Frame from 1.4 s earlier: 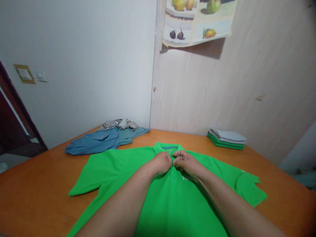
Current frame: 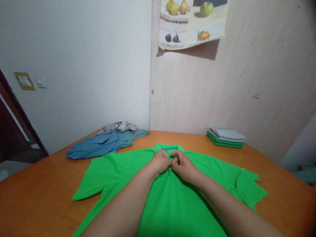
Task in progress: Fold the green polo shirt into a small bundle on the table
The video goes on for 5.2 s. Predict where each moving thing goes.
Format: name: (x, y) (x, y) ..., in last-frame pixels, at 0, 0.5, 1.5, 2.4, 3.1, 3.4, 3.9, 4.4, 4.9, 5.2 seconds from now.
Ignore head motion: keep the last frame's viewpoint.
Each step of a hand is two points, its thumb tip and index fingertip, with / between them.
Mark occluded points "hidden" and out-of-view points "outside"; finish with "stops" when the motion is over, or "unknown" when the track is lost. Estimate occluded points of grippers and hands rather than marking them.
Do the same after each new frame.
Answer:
left hand: (173, 164)/(170, 161) (170, 165)/(168, 157) (170, 165)/(169, 157) (164, 160)/(168, 158) (163, 160)/(165, 163) (161, 159)/(163, 155) (162, 155)/(158, 149) (162, 159)/(165, 154) (164, 153)/(165, 153) (165, 153)/(165, 154)

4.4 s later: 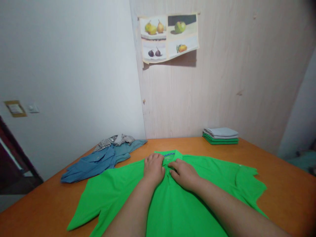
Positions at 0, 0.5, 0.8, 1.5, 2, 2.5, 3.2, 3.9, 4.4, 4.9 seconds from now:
green polo shirt: (171, 206) (171, 205) (171, 206) (172, 207) (173, 207) (173, 208) (174, 211) (175, 212) (175, 211) (176, 208)
left hand: (161, 167)/(164, 162) (163, 161)/(164, 161) (164, 161)/(164, 162) (158, 163)/(159, 167) (158, 163)/(158, 161) (161, 162)/(160, 159) (167, 168)/(169, 165) (163, 167)/(166, 164) (165, 169)/(166, 164) (163, 166)/(165, 167)
right hand: (171, 172)/(168, 167) (171, 172)/(167, 168) (171, 171)/(167, 167) (170, 171)/(168, 166) (178, 161)/(178, 159) (174, 167)/(177, 158) (173, 178)/(173, 179) (176, 186)/(175, 187) (174, 179)/(175, 181) (174, 172)/(172, 167)

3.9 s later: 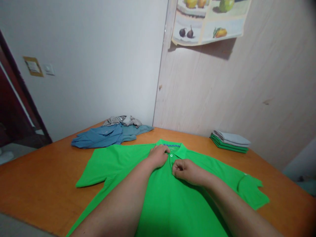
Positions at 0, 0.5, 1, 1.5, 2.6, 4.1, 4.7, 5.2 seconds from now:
right hand: (176, 175)/(176, 176) (176, 168)/(176, 170) (176, 162)/(174, 157) (176, 162)/(174, 157) (176, 162)/(174, 154) (179, 161)/(174, 155) (177, 162)/(170, 157) (177, 161)/(172, 158)

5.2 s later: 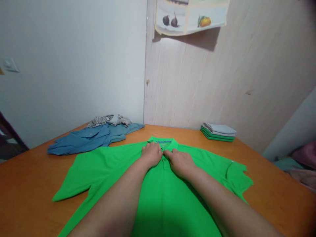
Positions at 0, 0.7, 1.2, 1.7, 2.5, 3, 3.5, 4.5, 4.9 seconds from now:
green polo shirt: (162, 192) (163, 191) (164, 188) (165, 186) (165, 187) (165, 185) (165, 186) (164, 187) (162, 189)
left hand: (160, 150)/(159, 152) (159, 150)/(159, 153) (159, 149)/(160, 152) (160, 149)/(160, 153) (159, 148)/(160, 152) (158, 148)/(160, 150) (159, 154)/(162, 155) (162, 156)/(159, 157) (165, 157)/(160, 159)

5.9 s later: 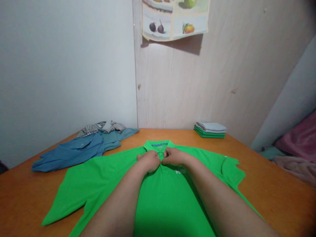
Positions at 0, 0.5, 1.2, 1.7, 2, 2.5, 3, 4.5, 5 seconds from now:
left hand: (158, 161)/(158, 165) (158, 160)/(157, 165) (157, 162)/(161, 157) (157, 162)/(160, 156) (157, 162)/(160, 158) (157, 162)/(157, 156) (149, 155)/(150, 155) (157, 153)/(155, 150) (159, 156)/(155, 151)
right hand: (164, 164)/(165, 159) (164, 163)/(165, 160) (166, 161)/(166, 159) (164, 155)/(163, 158) (165, 155)/(159, 156) (164, 155)/(160, 155) (163, 156)/(158, 156) (170, 148)/(170, 144) (166, 151)/(168, 144)

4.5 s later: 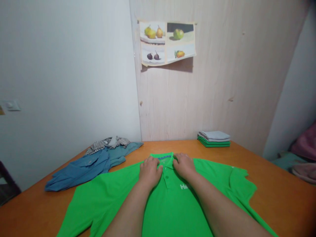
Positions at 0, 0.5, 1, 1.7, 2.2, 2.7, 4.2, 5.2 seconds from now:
green polo shirt: (168, 207) (168, 207) (168, 208) (168, 209) (169, 209) (171, 209) (174, 211) (173, 205)
left hand: (161, 166)/(159, 164) (164, 170)/(160, 164) (158, 166)/(156, 166) (155, 167)/(152, 162) (156, 167)/(152, 162) (156, 167)/(153, 162) (157, 167)/(154, 162) (163, 165)/(155, 158)

